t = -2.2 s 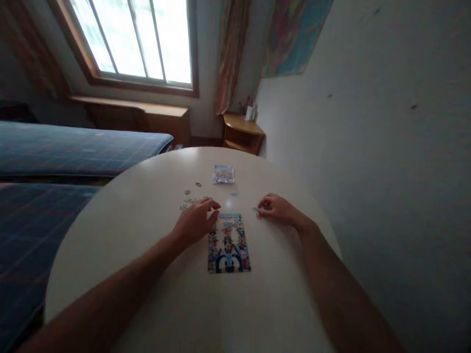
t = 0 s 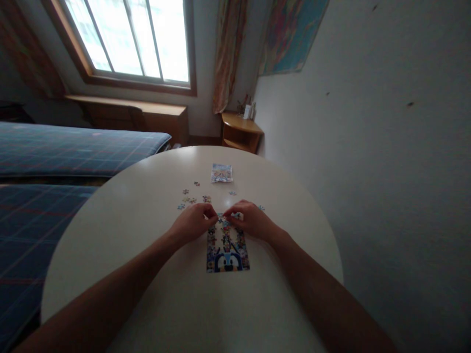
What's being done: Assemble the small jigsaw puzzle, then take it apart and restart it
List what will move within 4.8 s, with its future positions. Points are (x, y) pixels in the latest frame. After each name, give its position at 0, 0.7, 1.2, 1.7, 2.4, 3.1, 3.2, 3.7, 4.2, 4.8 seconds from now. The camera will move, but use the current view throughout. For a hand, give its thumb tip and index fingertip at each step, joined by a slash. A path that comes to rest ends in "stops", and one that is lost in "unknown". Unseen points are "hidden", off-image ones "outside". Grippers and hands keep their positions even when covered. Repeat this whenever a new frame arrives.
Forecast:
light blue jigsaw piece: (233, 193) (233, 193) (233, 193) (233, 193) (233, 193) (239, 199) (243, 202) (247, 204) (248, 208) (246, 209)
left hand: (215, 217)/(215, 221) (216, 220)/(216, 223) (211, 216)/(211, 220) (208, 222)/(208, 217) (209, 219)/(209, 215) (216, 222)/(220, 215) (215, 222)/(220, 215) (215, 221)/(219, 214) (214, 218)/(217, 213) (210, 215)/(214, 210)
right hand: (228, 219)/(223, 218) (226, 225)/(223, 225) (226, 224)/(219, 224) (223, 230)/(217, 228) (227, 219)/(221, 216) (244, 204)/(237, 199) (249, 206)/(242, 202) (249, 206)/(247, 203) (250, 210)/(250, 209) (250, 210)/(246, 211)

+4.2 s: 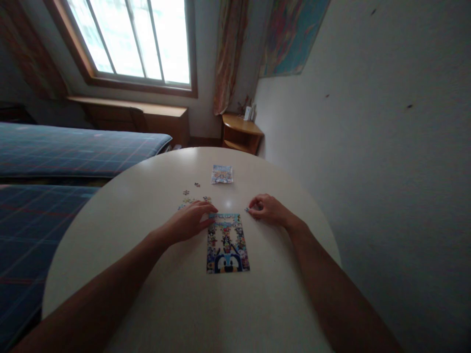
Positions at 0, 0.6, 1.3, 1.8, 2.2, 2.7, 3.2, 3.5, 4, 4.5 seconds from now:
blue and white jigsaw piece: hidden hidden hidden (261, 208) (260, 207) (224, 216) (219, 216) (219, 216) (218, 217) hidden
left hand: (214, 219)/(218, 214) (211, 216)/(215, 211) (179, 198)/(179, 197) (182, 201)/(182, 198) (186, 202)/(186, 199) (222, 216)/(224, 216) (215, 231)/(217, 217) (215, 231)/(217, 217) (217, 231)/(218, 214) (216, 229)/(221, 224)
right hand: (250, 211)/(250, 210) (251, 211)/(247, 212) (259, 208)/(256, 208) (264, 211)/(263, 207) (263, 211)/(262, 208) (233, 221)/(226, 218) (225, 220)/(216, 216) (225, 220)/(216, 216) (225, 223)/(219, 221) (257, 211)/(256, 207)

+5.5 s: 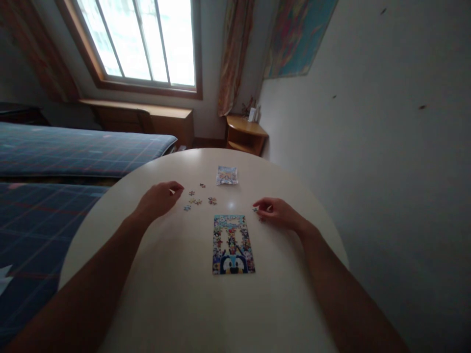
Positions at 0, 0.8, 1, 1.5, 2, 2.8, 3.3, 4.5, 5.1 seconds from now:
light blue jigsaw piece: (255, 208) (232, 219) (230, 219) (229, 219) (230, 221) hidden hidden hidden hidden
blue jigsaw piece: (187, 208) (187, 208) (187, 208) (187, 208) (188, 208) (188, 207) (195, 211) (228, 215) (230, 217)
left hand: (181, 191)/(182, 191) (219, 228)/(223, 220) (218, 229)/(222, 223) (219, 230)/(222, 225) (213, 216)/(214, 212) (189, 207)/(186, 207) (192, 213)/(194, 211) (224, 225)/(228, 217) (227, 233)/(230, 223)
right hand: (258, 213)/(253, 209) (235, 220)/(232, 219) (235, 220)/(231, 220) (234, 221)/(230, 221) (240, 221)/(230, 223) (242, 219)/(232, 218) (246, 214)/(236, 213) (240, 218)/(237, 216) (239, 218)/(235, 217)

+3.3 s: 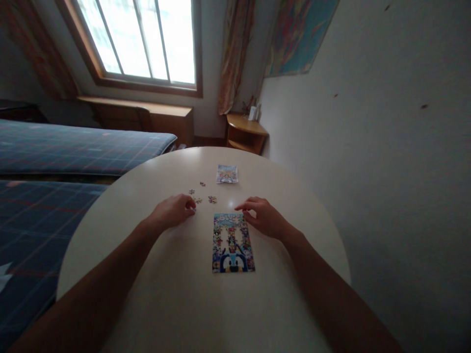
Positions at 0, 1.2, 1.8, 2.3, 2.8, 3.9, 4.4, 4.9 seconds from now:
blue jigsaw piece: (194, 209) (228, 213) (230, 215) (230, 215) (230, 216) hidden hidden hidden
left hand: (191, 212)/(193, 209) (224, 223)/(227, 216) (227, 231)/(230, 221) (226, 233)/(231, 222) (226, 233)/(231, 221) stops
right hand: (245, 213)/(235, 212) (240, 217)/(236, 215) (239, 216)/(235, 216) (239, 218)/(234, 216) (238, 219)/(233, 217) (237, 220)/(235, 219) (240, 218)/(236, 218) (246, 214)/(239, 214)

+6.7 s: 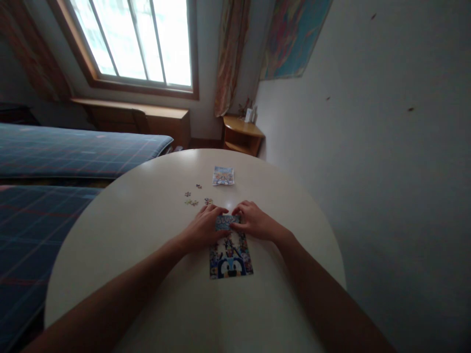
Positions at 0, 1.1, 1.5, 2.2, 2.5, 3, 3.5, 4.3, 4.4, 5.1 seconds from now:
left hand: (227, 231)/(227, 213) (227, 226)/(231, 212) (227, 222)/(231, 213) (228, 220)/(232, 214) (230, 222)/(233, 218) (228, 222)/(233, 217) (228, 223)/(233, 217) (228, 224)/(233, 221) (227, 224)/(232, 220) (228, 243)/(236, 222)
right hand: (231, 227)/(232, 217) (234, 217)/(232, 216) (233, 226)/(231, 216) (236, 227)/(234, 220) (235, 227)/(233, 222) (235, 229)/(232, 225) (235, 229)/(233, 225) (239, 229)/(235, 225) (239, 228)/(233, 223) (240, 221)/(239, 222)

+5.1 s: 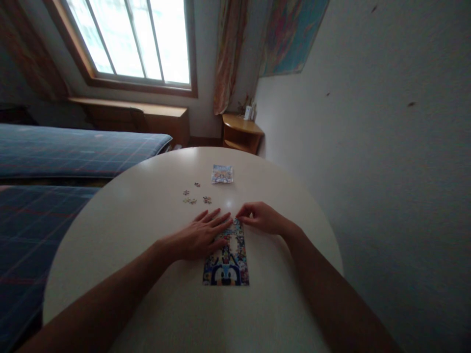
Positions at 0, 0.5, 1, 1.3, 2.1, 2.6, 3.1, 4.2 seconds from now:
partly assembled cartoon jigsaw puzzle: (226, 252) (226, 252) (226, 252) (226, 252) (226, 252) (226, 252) (225, 249) (226, 236)
right hand: (239, 220)/(238, 221) (239, 222)/(236, 222) (240, 221)/(232, 221) (236, 225)/(232, 224) (233, 226)/(231, 223) (241, 220)/(241, 218) (239, 219)/(237, 216) (259, 214)/(256, 213)

